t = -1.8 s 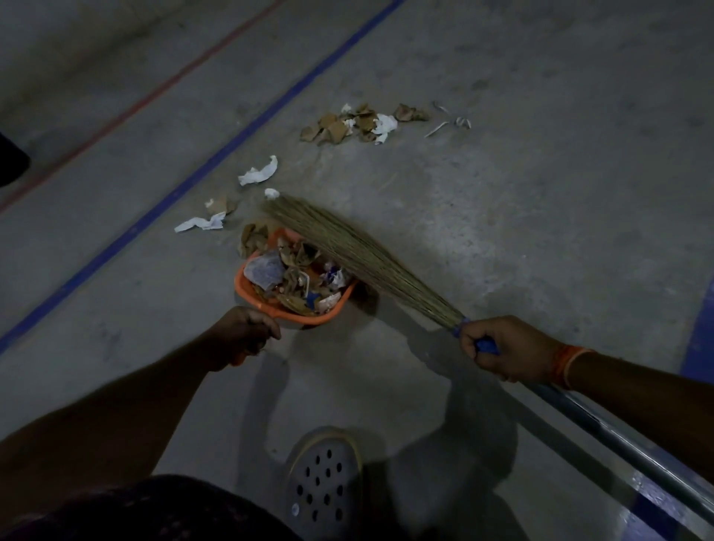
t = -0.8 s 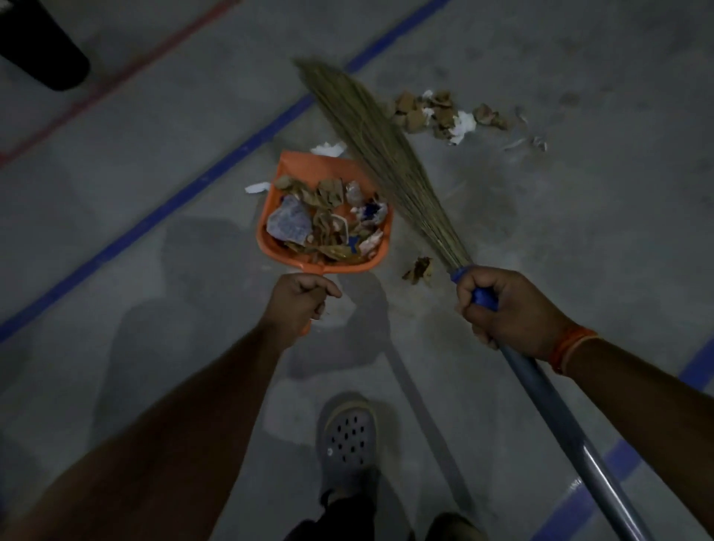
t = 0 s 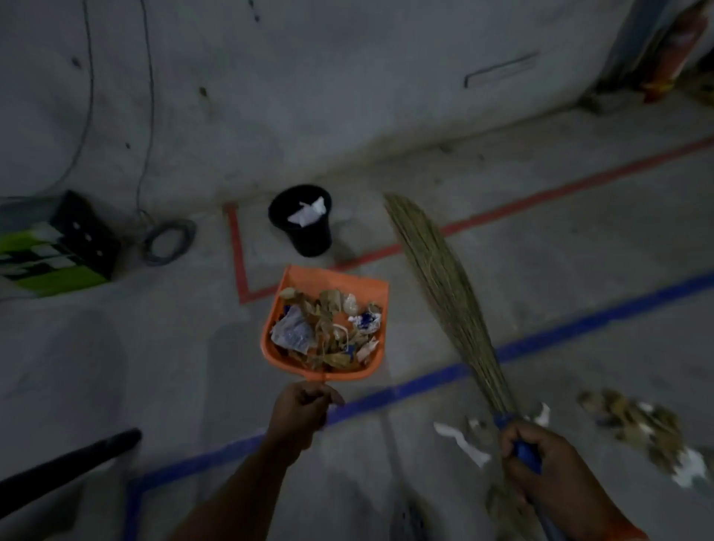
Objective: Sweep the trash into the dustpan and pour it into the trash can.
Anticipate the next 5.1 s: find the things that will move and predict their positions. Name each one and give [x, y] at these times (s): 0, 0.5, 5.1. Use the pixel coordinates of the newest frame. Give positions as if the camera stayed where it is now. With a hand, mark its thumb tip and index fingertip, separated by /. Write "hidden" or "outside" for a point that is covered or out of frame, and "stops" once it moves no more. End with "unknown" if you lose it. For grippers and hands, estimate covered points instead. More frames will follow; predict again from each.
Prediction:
orange plastic dustpan: [327, 326] [273, 206] hidden
straw broom with blue and metal handle: [480, 357] [407, 225] [394, 221]
bunch of cardboard scraps and wrappers: [326, 329] [276, 227] [310, 217]
left hand: [323, 405]/[340, 408] [280, 248]/[288, 246] unknown
right hand: [503, 465]/[510, 465] [418, 293]/[415, 281] [393, 244]/[389, 238]

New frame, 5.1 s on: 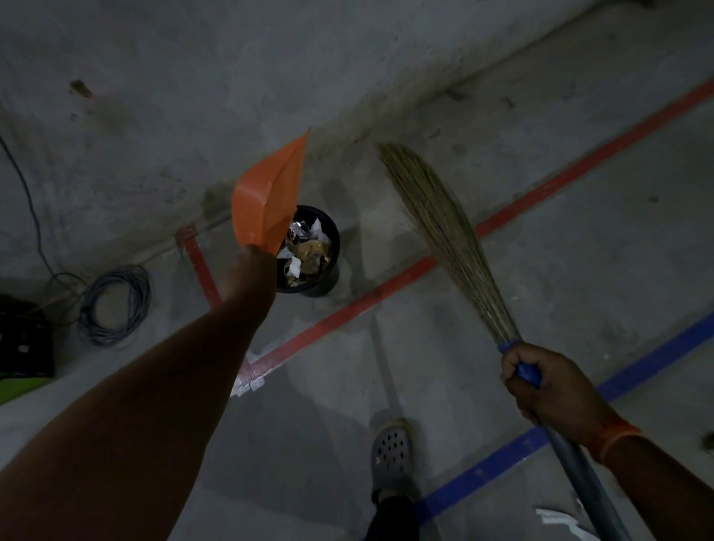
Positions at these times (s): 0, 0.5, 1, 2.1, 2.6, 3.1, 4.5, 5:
orange plastic dustpan: hidden hidden [271, 203] [486, 536] outside outside outside outside
straw broom with blue and metal handle: [502, 332] [478, 299] [468, 284] outside outside outside outside outside
right hand: [511, 380]/[510, 380] [483, 343]/[483, 341] [473, 325]/[471, 324] outside outside outside outside outside

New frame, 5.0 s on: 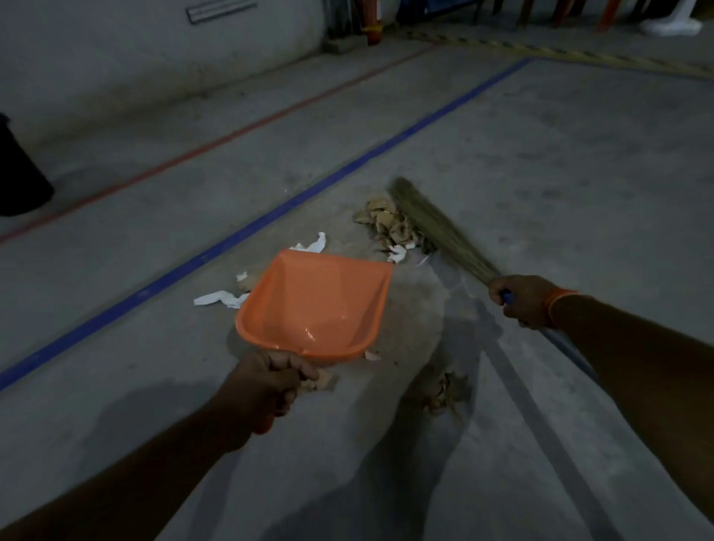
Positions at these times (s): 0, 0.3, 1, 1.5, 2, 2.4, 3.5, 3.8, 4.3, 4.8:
orange plastic dustpan: [316, 308] [284, 321] [218, 345] [205, 364] [168, 379] [157, 382] [139, 371] [97, 387] [131, 415] [133, 424]
straw broom with blue and metal handle: [490, 278] [491, 321] [539, 403] outside [428, 475] [453, 389] [439, 348] [473, 338] [413, 300] [328, 285]
pile of torn cardboard and white paper: [389, 226] [356, 259] [333, 312] [329, 319] [313, 311] [309, 312] [308, 316] [302, 317] [305, 316] [316, 327]
left hand: [296, 378]/[310, 383] [255, 395]/[267, 401] [166, 443]/[185, 448] [148, 459]/[167, 467] [113, 479]/[129, 489] [107, 480]/[124, 486] [121, 455]/[134, 461] [76, 474]/[93, 479] [68, 517]/[78, 525] [72, 529]/[82, 536]
right hand: [516, 309]/[504, 306] [528, 355]/[518, 352] [585, 459]/[577, 462] outside [442, 534]/[434, 540] [479, 443]/[469, 445] [480, 381]/[472, 382] [516, 371]/[510, 378] [447, 328]/[438, 335] [369, 297]/[359, 308]

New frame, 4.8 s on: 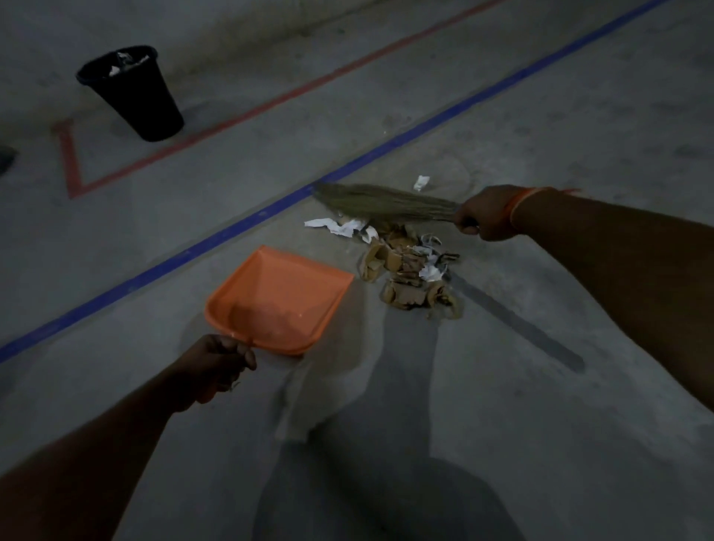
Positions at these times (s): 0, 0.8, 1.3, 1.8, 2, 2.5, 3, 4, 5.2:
orange plastic dustpan: [278, 302] [306, 292] [287, 292] [287, 301] [286, 301] [303, 297] [285, 299] [283, 296] hidden
straw broom with blue and metal handle: [446, 211] [584, 286] [584, 211] [584, 259] [644, 273] [606, 219] [601, 250] [516, 231] hidden
pile of torn cardboard and white paper: [402, 264] [435, 296] [431, 280] [430, 284] [436, 292] [441, 300] [436, 305] [434, 303] hidden
left hand: [240, 364]/[249, 368] [260, 351]/[272, 359] [241, 357]/[251, 368] [238, 366]/[250, 375] [243, 362]/[254, 368] [252, 356]/[265, 364] [241, 357]/[250, 365] [241, 357]/[249, 366] unknown
right hand: [483, 226]/[473, 234] [655, 309]/[645, 317] [639, 235]/[620, 243] [641, 279]/[625, 285] outside/[710, 307] [672, 248]/[648, 256] [694, 267]/[675, 278] [576, 259]/[564, 264] unknown

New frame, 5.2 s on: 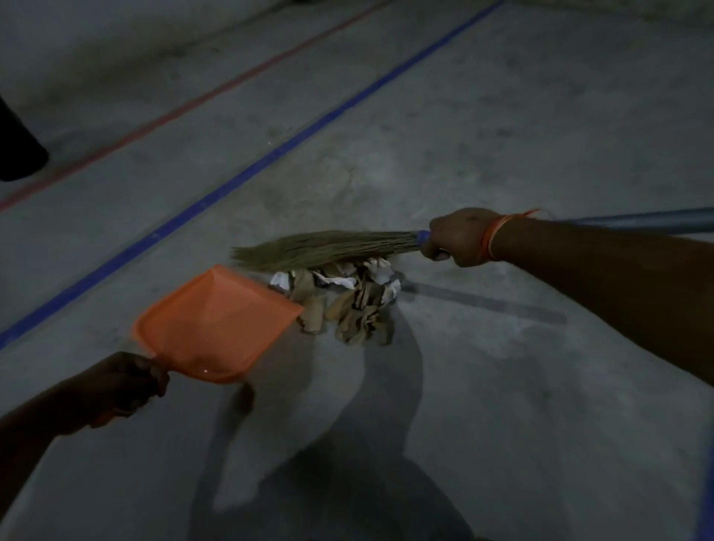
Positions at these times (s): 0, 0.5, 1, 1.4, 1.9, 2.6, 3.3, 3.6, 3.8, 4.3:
orange plastic dustpan: hidden [232, 334] [239, 345] [249, 335] [261, 324] [250, 308] [216, 275] [214, 274] [207, 271] [176, 265]
straw broom with blue and metal handle: hidden [472, 245] [470, 288] [460, 301] [437, 333] [423, 341] [424, 311] [422, 301] [423, 294] [425, 301]
pile of torn cardboard and white paper: hidden [343, 283] [341, 284] [339, 283] [290, 284] [266, 281] [227, 265] [230, 268] [222, 263] [187, 260]

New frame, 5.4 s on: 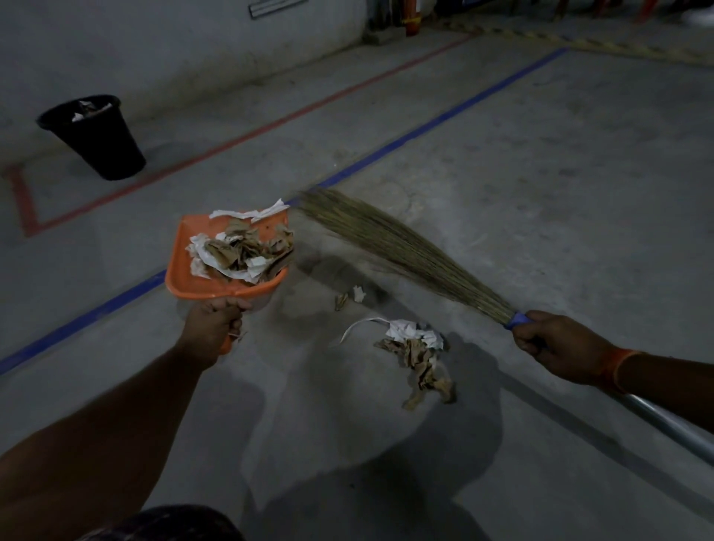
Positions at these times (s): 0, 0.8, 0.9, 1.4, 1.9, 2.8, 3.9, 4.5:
orange plastic dustpan: [228, 258] [232, 248] [232, 250] [193, 211] outside outside [10, 55] [2, 40]
straw broom with blue and metal handle: [508, 316] [447, 265] [426, 259] [378, 195] outside [88, 4] [125, 30] [120, 23]
pile of torn cardboard and white paper: [240, 249] [247, 241] [246, 242] [209, 206] outside outside [47, 64] [45, 52]
left hand: [235, 313]/[247, 309] [238, 308]/[250, 307] [238, 309]/[250, 308] [203, 278]/[217, 275] outside outside [37, 85]/[33, 88] [13, 62]/[17, 72]
right hand: [541, 349]/[539, 352] [469, 298]/[467, 294] [446, 292]/[444, 287] [391, 235]/[387, 224] outside [100, 28]/[80, 7] [131, 47]/[118, 31] [127, 43]/[112, 25]

